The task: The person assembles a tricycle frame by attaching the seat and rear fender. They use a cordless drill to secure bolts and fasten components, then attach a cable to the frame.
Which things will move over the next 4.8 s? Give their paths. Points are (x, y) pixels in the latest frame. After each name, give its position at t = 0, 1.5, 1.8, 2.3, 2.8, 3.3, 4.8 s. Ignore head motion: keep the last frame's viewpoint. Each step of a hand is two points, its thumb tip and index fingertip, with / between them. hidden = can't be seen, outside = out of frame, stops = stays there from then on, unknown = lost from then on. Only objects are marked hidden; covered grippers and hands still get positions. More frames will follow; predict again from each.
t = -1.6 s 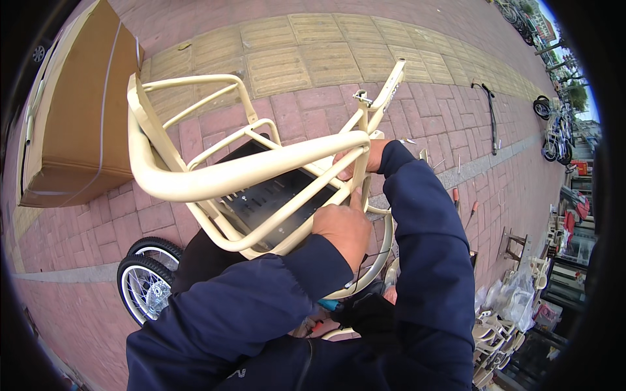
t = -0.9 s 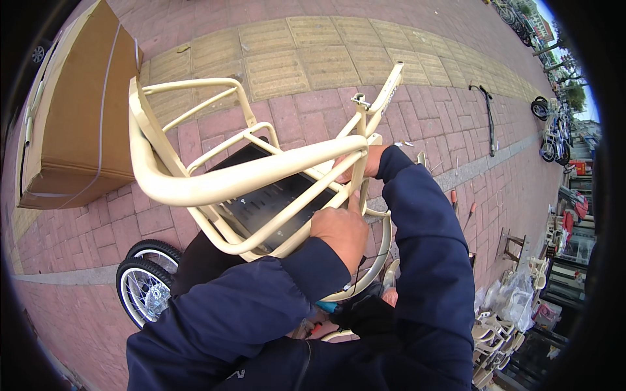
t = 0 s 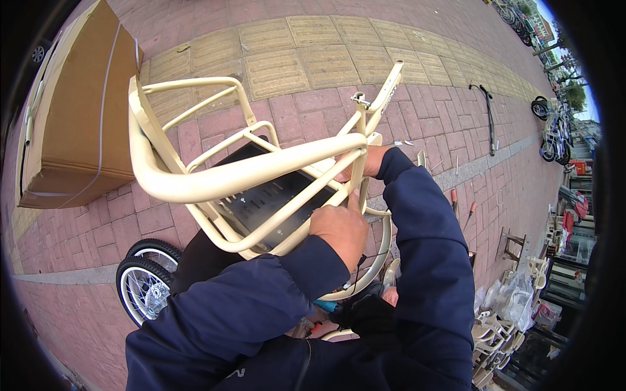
cream tricycle frame with black basket: (291, 194) (289, 193) (290, 193) (293, 186) (293, 206) (294, 237) (314, 134)
cream seat backrest with tubular armrests: (181, 158) (181, 158) (181, 158) (188, 146) (197, 134) (179, 152) (264, 172)
left hand: (346, 223)/(350, 189) (344, 222)/(350, 190) (344, 227)/(345, 191) (353, 218)/(353, 195) (353, 226)/(365, 244) (190, 229)/(208, 245) (219, 166)/(216, 168)
right hand: (334, 177)/(337, 179) (336, 155)/(337, 167) (346, 137)/(343, 149) (417, 116)/(401, 126) (342, 267)/(346, 258) (325, 299)/(321, 288) (356, 172)/(359, 167)

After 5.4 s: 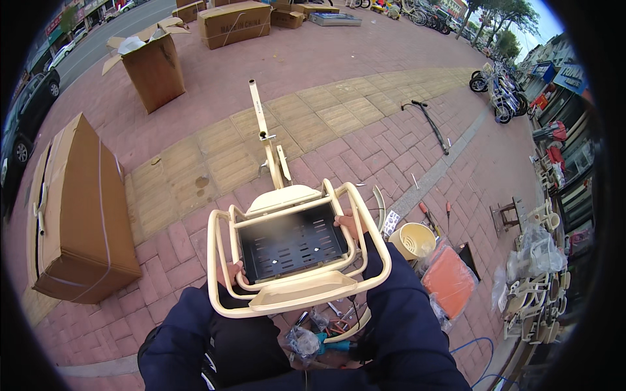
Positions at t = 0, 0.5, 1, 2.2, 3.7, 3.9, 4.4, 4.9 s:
cream tricycle frame with black basket: (287, 220) (301, 221) (316, 217) (314, 235) (339, 259) (332, 266) (325, 273) (327, 266)
cream seat backrest with tubular armrests: (301, 283) (346, 283) (352, 291) (373, 299) (422, 250) (422, 237) (405, 230) (392, 216)
left hand: (238, 261)/(243, 272) (270, 270)/(267, 282) (297, 254)/(292, 266) (293, 204)/(296, 212) (359, 237)/(350, 234) (353, 237)/(345, 247) (322, 266)/(326, 250) (351, 241)/(346, 239)
right hand: (335, 218)/(334, 217) (382, 237)/(375, 241) (399, 237)/(399, 239) (363, 255)/(367, 251) (418, 222)/(417, 218) (418, 209)/(415, 205) (398, 205)/(400, 200) (382, 199)/(382, 192)

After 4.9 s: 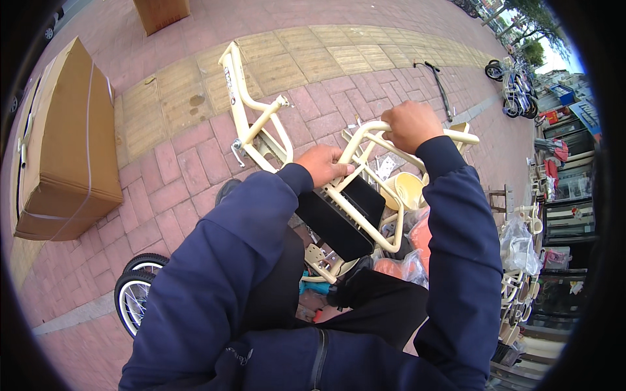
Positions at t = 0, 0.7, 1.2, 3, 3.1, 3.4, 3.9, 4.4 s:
cream tricycle frame with black basket: (323, 195) (338, 198) (341, 212) (331, 187) stops
cream seat backrest with tubular armrests: (403, 152) (419, 167) (423, 191) (418, 154) stops
left hand: (354, 172)/(347, 170) (352, 161)/(338, 162) (357, 183)/(347, 179) (330, 153)/(319, 167) (330, 153)/(320, 167) (331, 151)/(321, 165) (333, 149)/(323, 160) (349, 156)/(327, 170)
right hand: (393, 134)/(393, 128) (349, 222)/(366, 224) (352, 222)/(367, 218) (362, 138)/(361, 148) (362, 138)/(361, 147) (358, 143)/(357, 154) (355, 146)/(357, 155) (354, 151)/(355, 156)

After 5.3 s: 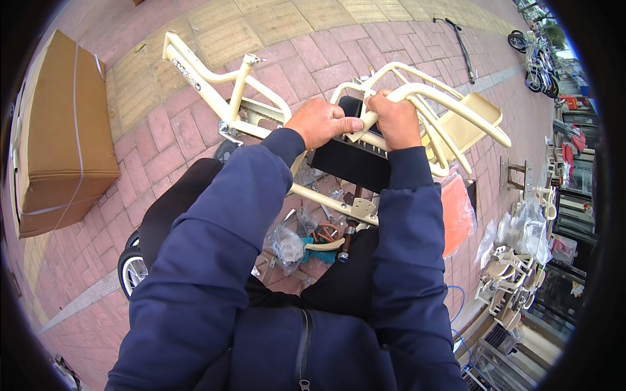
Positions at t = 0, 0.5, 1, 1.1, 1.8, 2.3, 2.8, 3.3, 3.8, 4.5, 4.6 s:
cream seat backrest with tubular armrests: (445, 117) (445, 119) (446, 117) (446, 117) (439, 126) (427, 129) (442, 128) (450, 113) stops
left hand: (364, 127)/(336, 133) (362, 122)/(331, 133) (363, 125)/(332, 133) (362, 126)/(332, 132) (364, 121)/(337, 133) (363, 119)/(338, 129) (360, 120)/(342, 126) (392, 108)/(368, 113) (415, 108)/(402, 114) stops
right hand: (370, 101)/(371, 112) (371, 99)/(371, 110) (370, 102)/(371, 114) (369, 103)/(370, 114) (378, 106)/(383, 120) (462, 116)/(468, 124) (497, 150)/(489, 155) (503, 124)/(502, 133) (503, 131)/(501, 140) (374, 173)/(365, 160) (366, 174)/(356, 160)

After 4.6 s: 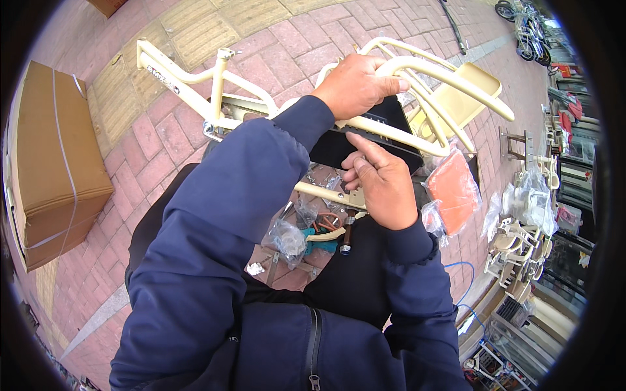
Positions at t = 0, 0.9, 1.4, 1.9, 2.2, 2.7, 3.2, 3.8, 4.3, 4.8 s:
small silver bolt: hidden (346, 141) (340, 125) hidden hidden hidden hidden (341, 123) stops
right hand: (359, 162)/(347, 149) (345, 145)/(340, 137) (340, 132)/(341, 139) (329, 124)/(345, 121) (333, 127)/(348, 132) (333, 127)/(341, 132) (337, 126)/(345, 130) (338, 126)/(347, 134) stops

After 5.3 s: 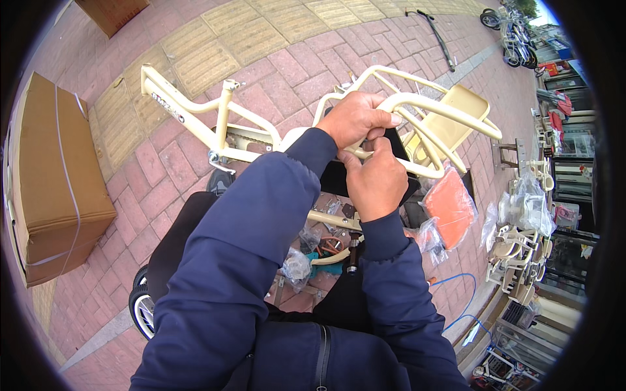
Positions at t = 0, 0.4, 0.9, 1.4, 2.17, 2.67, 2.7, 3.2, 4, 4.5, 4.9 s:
cream tricycle frame with black basket: (331, 174) (334, 172) (321, 171) (320, 164) (312, 162) (311, 161) (312, 161) (311, 162) (310, 162) (313, 164) (312, 168)
cream seat backrest with tubular armrests: (438, 114) (434, 132) stops
left hand: (397, 120)/(392, 126) (378, 100)/(381, 111) (328, 102)/(342, 96) (328, 97)/(328, 109) (332, 138)/(335, 139) (331, 135)/(330, 142) (331, 136)/(330, 142) (330, 135)/(330, 143) (333, 137)/(329, 145) (330, 138)/(334, 138) (320, 154)/(329, 135)
right hand: (347, 155)/(369, 151) (350, 154)/(371, 147) (362, 145)/(370, 151) (360, 145)/(368, 147) (333, 154)/(357, 154) stops

